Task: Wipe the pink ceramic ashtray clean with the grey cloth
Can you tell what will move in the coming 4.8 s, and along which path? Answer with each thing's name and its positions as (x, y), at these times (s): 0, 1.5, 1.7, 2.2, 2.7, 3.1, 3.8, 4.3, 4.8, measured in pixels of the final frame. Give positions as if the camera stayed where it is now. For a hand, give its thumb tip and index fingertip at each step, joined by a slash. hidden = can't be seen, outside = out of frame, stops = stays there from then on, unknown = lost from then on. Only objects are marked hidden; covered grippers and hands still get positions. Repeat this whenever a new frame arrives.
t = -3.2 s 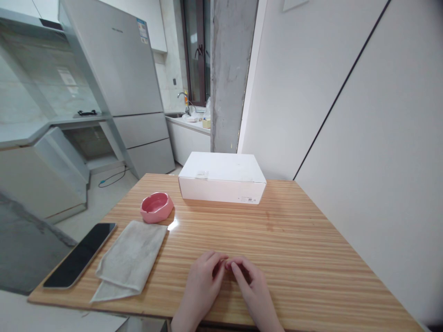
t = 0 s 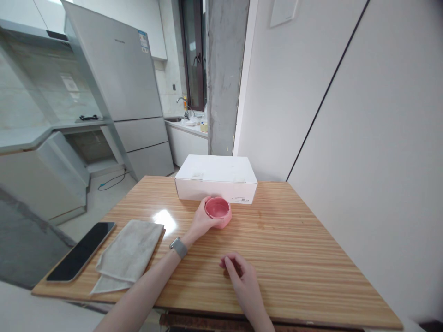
grey cloth: (129, 254) (129, 254) (129, 254) (144, 245) (219, 250) (233, 256) (253, 223) (250, 212) (233, 200)
left hand: (223, 221)/(212, 198) (185, 220)/(172, 204) (158, 243)/(147, 230) (160, 250)/(160, 247) (229, 254)/(233, 267) (262, 294)/(261, 266) unknown
right hand: (226, 257)/(221, 265) (226, 258)/(221, 266) (225, 257)/(221, 265) (224, 256)/(220, 263) (239, 244)/(229, 240) (249, 242)/(239, 244) (264, 214)/(256, 213) (260, 204)/(253, 204) (236, 207)/(231, 200)

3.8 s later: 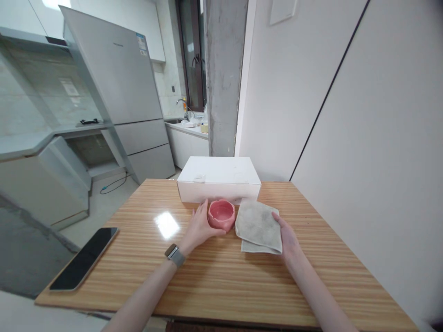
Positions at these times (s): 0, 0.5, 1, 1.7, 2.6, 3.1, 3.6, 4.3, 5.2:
pink ceramic ashtray: (221, 215) (221, 214) (225, 215) (220, 214) (225, 216) (220, 220) (223, 215) (222, 225) (223, 226)
grey cloth: (259, 227) (255, 216) (239, 206) (228, 209) (233, 215) (227, 217) (229, 212) (229, 214) (231, 219)
right hand: (268, 216)/(261, 215) (264, 206)/(257, 206) (240, 210)/(235, 202) (229, 227)/(219, 216) (230, 226)/(220, 229) (220, 238)/(214, 238) (223, 225)/(214, 223) (224, 229)/(220, 237) (223, 227)/(223, 236)

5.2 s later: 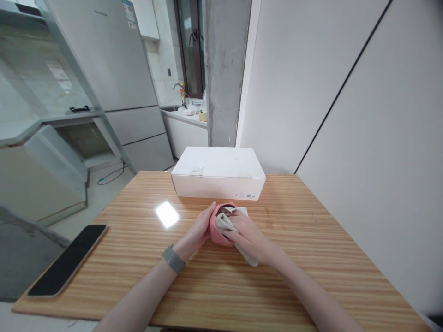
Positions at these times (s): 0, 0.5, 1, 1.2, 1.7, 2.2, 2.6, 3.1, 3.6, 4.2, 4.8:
pink ceramic ashtray: (223, 224) (221, 215) (223, 214) (225, 219) (226, 219) (226, 219) (223, 218) (222, 217) (223, 218) stops
grey cloth: (233, 225) (230, 214) (231, 214) (234, 218) (236, 218) (234, 215) (231, 217) (229, 217) (232, 218) (230, 219) (233, 217)
right hand: (223, 228)/(222, 238) (221, 221)/(218, 230) (219, 225)/(216, 231) (224, 222)/(222, 231) (229, 224)/(230, 233) (227, 221)/(228, 231) (223, 224)/(224, 234) (218, 230)/(218, 232) (217, 234)/(222, 236) (218, 234)/(223, 239) (220, 225)/(226, 233)

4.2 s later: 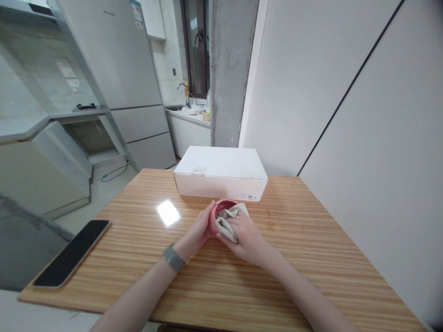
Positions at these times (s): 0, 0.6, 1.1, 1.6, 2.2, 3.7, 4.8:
right hand: (218, 234)/(224, 239) (221, 225)/(227, 233) (221, 233)/(227, 238) (223, 223)/(229, 233) (223, 230)/(227, 236) (223, 239)/(227, 245) (221, 236)/(225, 240)

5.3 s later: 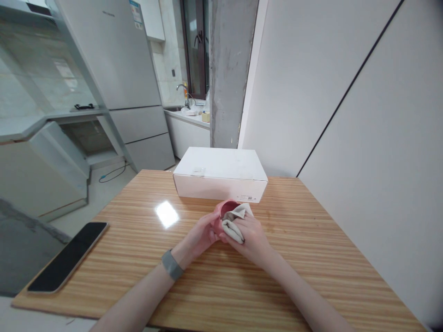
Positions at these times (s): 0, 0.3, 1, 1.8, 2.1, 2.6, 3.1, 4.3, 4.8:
pink ceramic ashtray: (228, 219) (225, 224) (223, 232) (224, 223) (222, 227) (226, 222) (228, 217) (229, 217) (227, 220)
grey cloth: (237, 221) (235, 224) (234, 228) (233, 225) (231, 230) (237, 223) stops
right hand: (222, 233)/(230, 237) (221, 236)/(229, 243) (226, 240)/(235, 251) (220, 239)/(227, 244) (218, 246)/(228, 252) (228, 237)/(234, 245) (220, 229)/(226, 236) (224, 220)/(229, 231) (220, 235)/(229, 238)

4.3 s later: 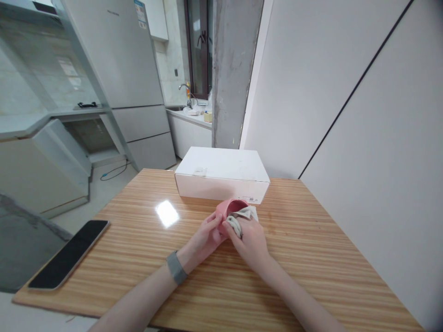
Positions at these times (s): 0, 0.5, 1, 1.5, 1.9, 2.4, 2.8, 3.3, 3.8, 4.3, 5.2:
pink ceramic ashtray: (230, 218) (229, 221) (227, 225) (231, 221) (227, 221) (223, 218) (225, 222) (228, 231) (230, 229) (225, 217) (229, 235)
grey cloth: (241, 220) (239, 223) (237, 225) (242, 225) (236, 229) (265, 207) (256, 212) (249, 217) stops
left hand: (223, 214)/(232, 210) (217, 206)/(232, 212) (217, 209)/(230, 215) (221, 211)/(230, 212) (224, 214)/(227, 214) (212, 202)/(223, 203) (214, 205)/(224, 205) (218, 210)/(227, 214) (219, 213)/(227, 210) (218, 211)/(221, 210) (218, 217)/(227, 219)
right hand: (226, 221)/(231, 233) (221, 236)/(231, 239) (220, 243)/(230, 245) (227, 225)/(234, 241) (224, 232)/(227, 241) (283, 192)/(268, 190) (257, 202)/(248, 200) (248, 209)/(241, 210) (247, 209)/(240, 208) (246, 210)/(241, 206) (251, 208)/(242, 208)

